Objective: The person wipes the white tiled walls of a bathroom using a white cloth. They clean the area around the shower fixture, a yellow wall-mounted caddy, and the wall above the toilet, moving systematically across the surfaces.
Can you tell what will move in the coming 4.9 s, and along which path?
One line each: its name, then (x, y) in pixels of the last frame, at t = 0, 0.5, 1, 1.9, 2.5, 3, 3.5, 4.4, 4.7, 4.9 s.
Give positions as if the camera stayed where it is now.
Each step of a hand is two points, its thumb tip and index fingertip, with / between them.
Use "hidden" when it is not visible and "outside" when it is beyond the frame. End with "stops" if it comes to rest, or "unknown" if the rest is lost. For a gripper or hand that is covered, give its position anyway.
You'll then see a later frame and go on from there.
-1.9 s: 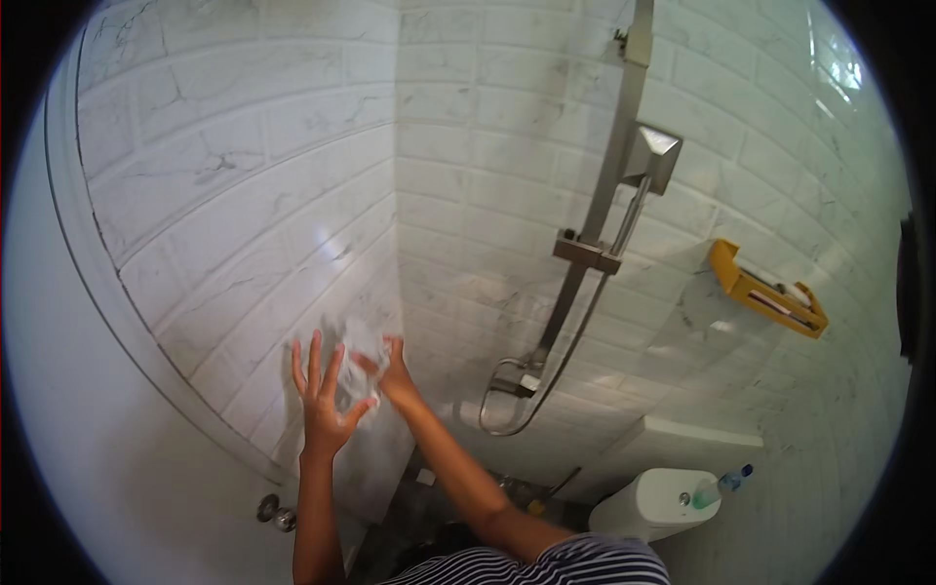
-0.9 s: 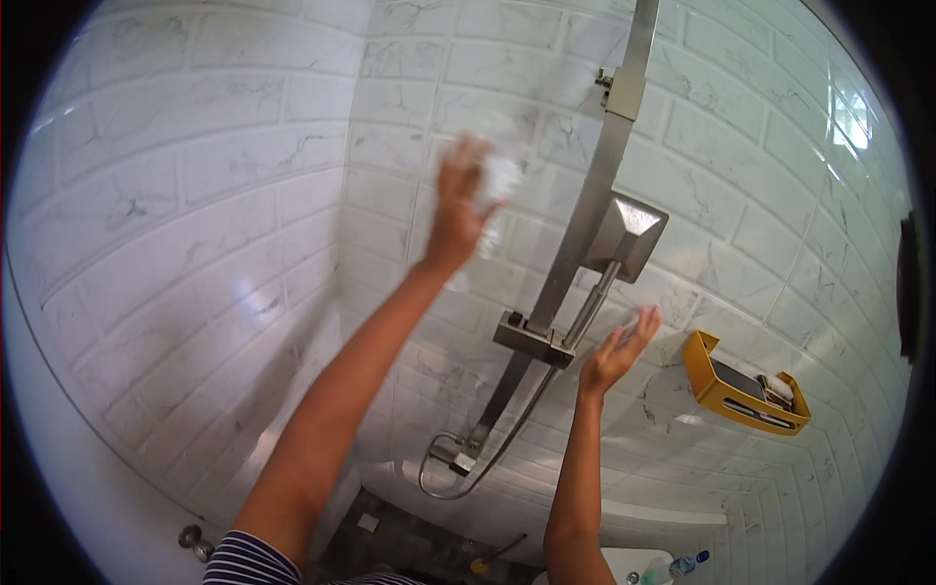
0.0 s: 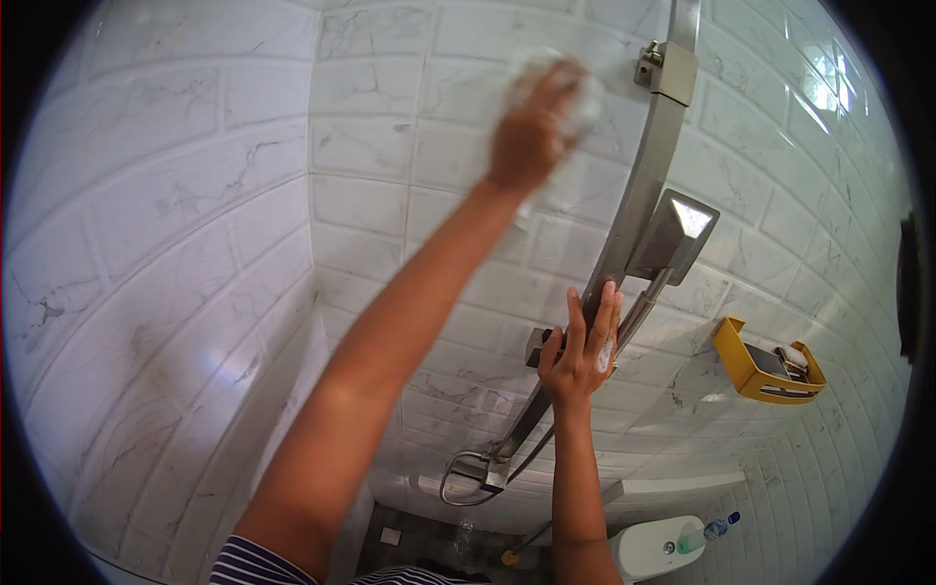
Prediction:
white cloth: (556, 105) (344, 193) (469, 362) (346, 288) (422, 435) (480, 404) (369, 410) (491, 340) (426, 346) (344, 229)
left hand: (595, 125)/(576, 79) (358, 178)/(332, 157) (478, 377)/(488, 357) (366, 292)/(340, 281) (425, 439)/(439, 431) (489, 412)/(493, 397) (383, 408)/(373, 403) (512, 364)/(495, 338) (435, 359)/(428, 334) (371, 236)/(348, 219)
right hand: (568, 327)/(577, 292) (573, 329)/(578, 293) (579, 331)/(581, 294) (574, 339)/(569, 298) (576, 344)/(567, 303) (574, 344)/(573, 308) (575, 348)/(574, 311) (553, 347)/(573, 318) (553, 348)/(569, 319) (542, 347)/(555, 318)

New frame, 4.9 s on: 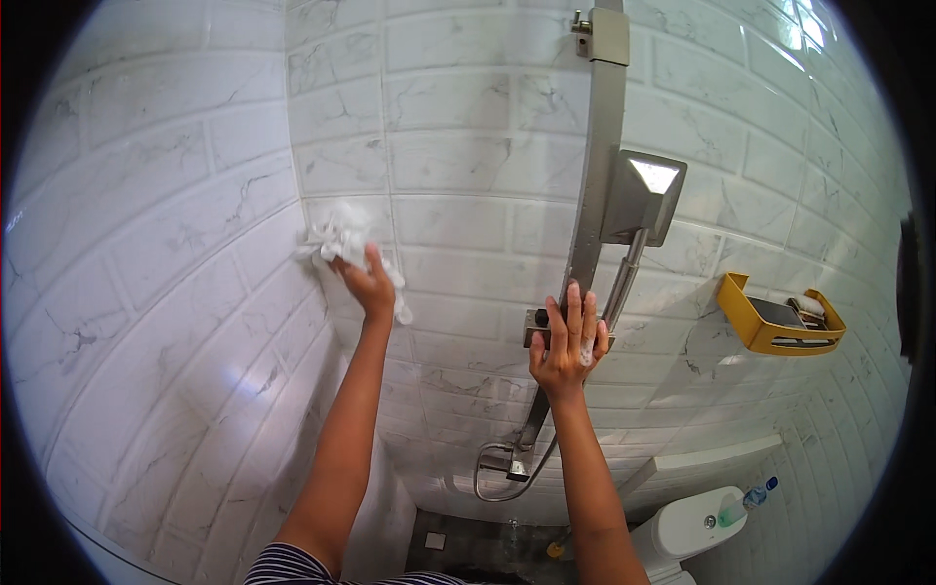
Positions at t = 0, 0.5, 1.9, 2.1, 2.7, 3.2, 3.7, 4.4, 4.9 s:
white cloth: (345, 244) (556, 141) (330, 181) (358, 161) (469, 259) (421, 291) (413, 387) (436, 429) (449, 324)
left hand: (371, 247)/(349, 234) (551, 166)/(587, 124) (352, 167)/(328, 157) (374, 153)/(345, 144) (475, 277)/(476, 243) (444, 303)/(426, 289) (425, 397)/(419, 378) (456, 443)/(454, 429) (482, 343)/(472, 323)
right hand: (543, 329)/(552, 298) (557, 331)/(565, 301) (545, 336)/(555, 307) (541, 336)/(551, 306) (551, 337)/(560, 308) (547, 339)/(555, 311) (555, 341)/(562, 312) (559, 348)/(570, 317) (558, 349)/(570, 319)

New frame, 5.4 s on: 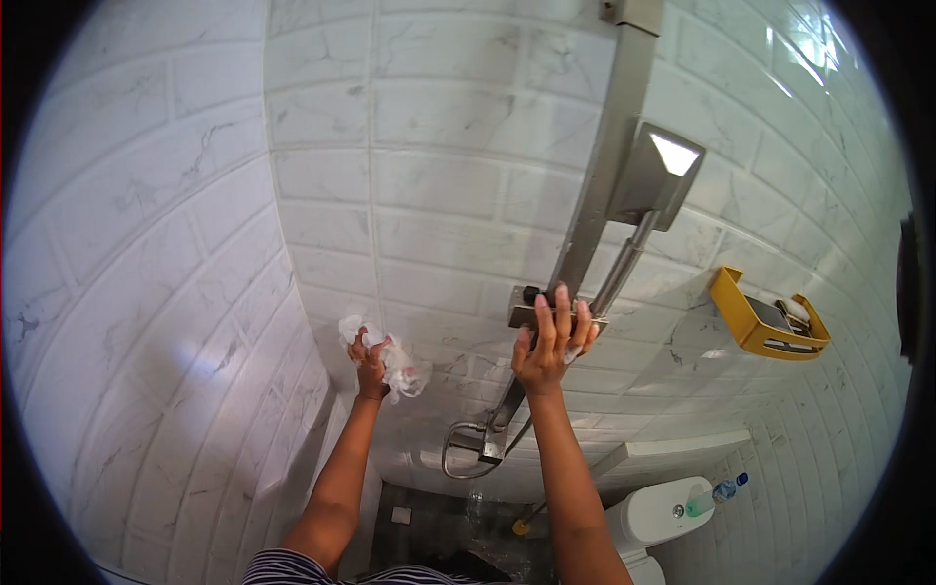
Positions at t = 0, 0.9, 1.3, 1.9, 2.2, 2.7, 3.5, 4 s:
white cloth: (383, 355) (402, 276) (327, 81) (403, 29) (296, 131) (529, 175) (461, 315) (350, 335)
left hand: (399, 355)/(384, 343) (424, 291)/(431, 277) (343, 71)/(319, 48) (421, 45)/outside (320, 130)/(292, 116) (524, 211)/(539, 164) (480, 333)/(485, 311) (375, 347)/(360, 332)

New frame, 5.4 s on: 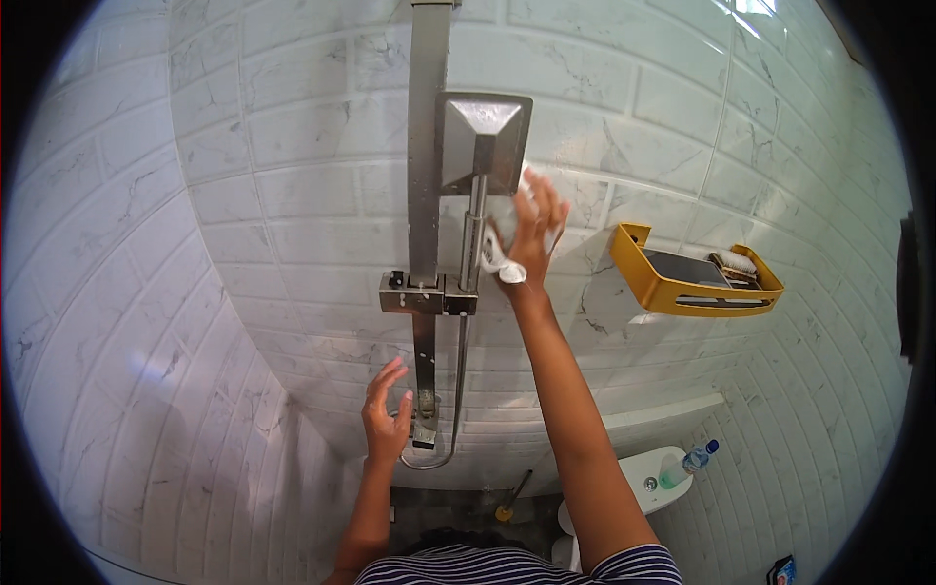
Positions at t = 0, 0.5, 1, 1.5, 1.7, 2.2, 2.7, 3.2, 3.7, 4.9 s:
white cloth: (510, 246) (555, 89) (531, 200) (501, 253) (497, 276) (482, 333) (492, 401) (488, 393) (561, 329) (534, 316)
left hand: (411, 395)/(405, 370) (436, 401)/(433, 373) (432, 399)/(425, 369) (419, 416)/(414, 389) (417, 419)/(412, 392) (429, 417)/(425, 390) (434, 424)/(427, 395) (454, 421)/(455, 400) (468, 436)/(474, 422) (485, 441)/(496, 423)
right hand: (490, 221)/(513, 186) (567, 109)/(555, 66) (531, 220)/(515, 189) (502, 264)/(489, 254) (495, 290)/(495, 277) (481, 331)/(481, 331) (507, 396)/(494, 390) (501, 396)/(483, 391) (558, 347)/(573, 321) (532, 325)/(540, 309)

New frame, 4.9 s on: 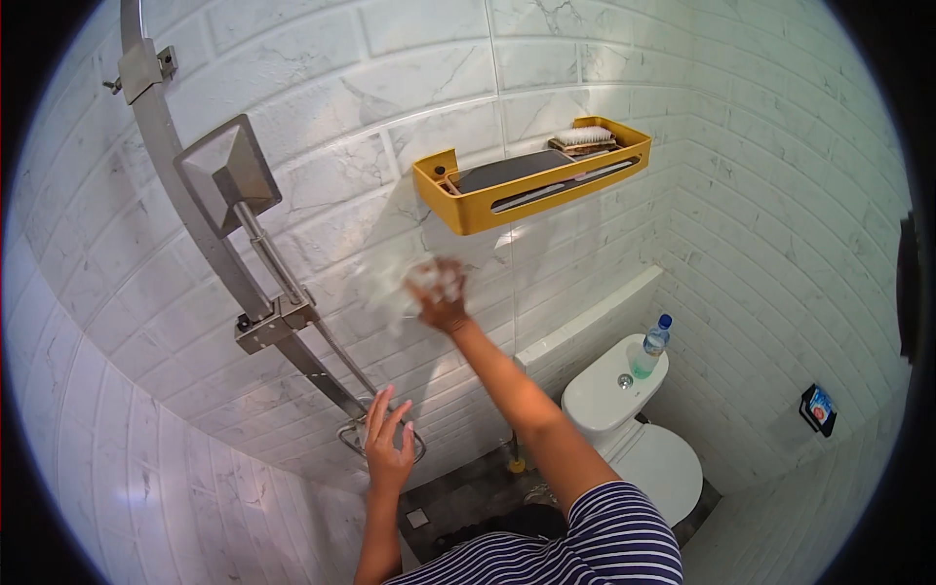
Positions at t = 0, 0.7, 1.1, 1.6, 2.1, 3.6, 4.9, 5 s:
white cloth: (407, 285) (452, 299) (600, 207) (507, 286) (492, 318) (534, 252) (591, 231) (544, 260)
left hand: (410, 425)/(410, 405) (447, 328)/(395, 280) (440, 329)/(396, 285) (436, 330)/(400, 286) (442, 332)/(399, 287) (504, 321)/(496, 267) (498, 319)/(485, 269) (497, 319)/(484, 268)
right hand: (411, 294)/(408, 276) (460, 305)/(461, 292) (586, 207)/(607, 195) (512, 294)/(505, 274) (499, 327)/(505, 309) (522, 260)/(534, 245) (568, 244)/(586, 236) (539, 259)/(554, 243)

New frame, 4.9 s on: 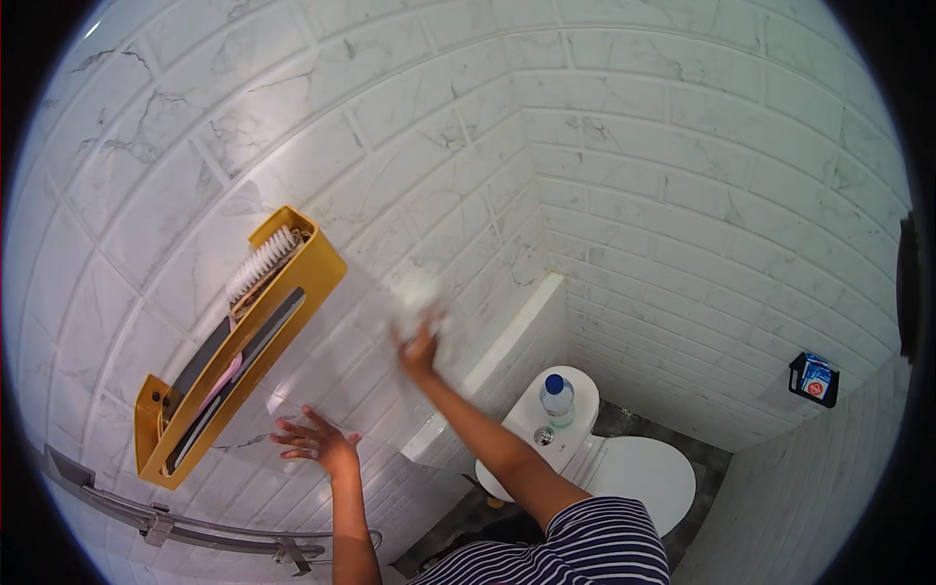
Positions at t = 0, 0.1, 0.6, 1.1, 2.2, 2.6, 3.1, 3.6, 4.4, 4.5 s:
white cloth: (418, 300) (370, 362) (492, 296) (498, 251) (409, 406) (440, 263) (422, 229) (298, 459) (424, 438) (466, 395)
left hand: (355, 435)/(298, 412) (354, 436)/(296, 413) (353, 436)/(295, 415) (355, 438)/(296, 415) (357, 434)/(299, 413) (357, 436)/(300, 413) (350, 479)/(296, 453) (321, 515)/(287, 501) (417, 501)/(397, 481) (426, 498)/(405, 477)
right hand: (392, 331)/(414, 308) (365, 363)/(374, 337) (477, 295)/(505, 300) (483, 269)/(504, 261) (395, 385)/(417, 368) (416, 279)/(444, 267) (398, 248)/(427, 232) (308, 479)/(283, 471) (431, 454)/(417, 440) (456, 418)/(446, 400)

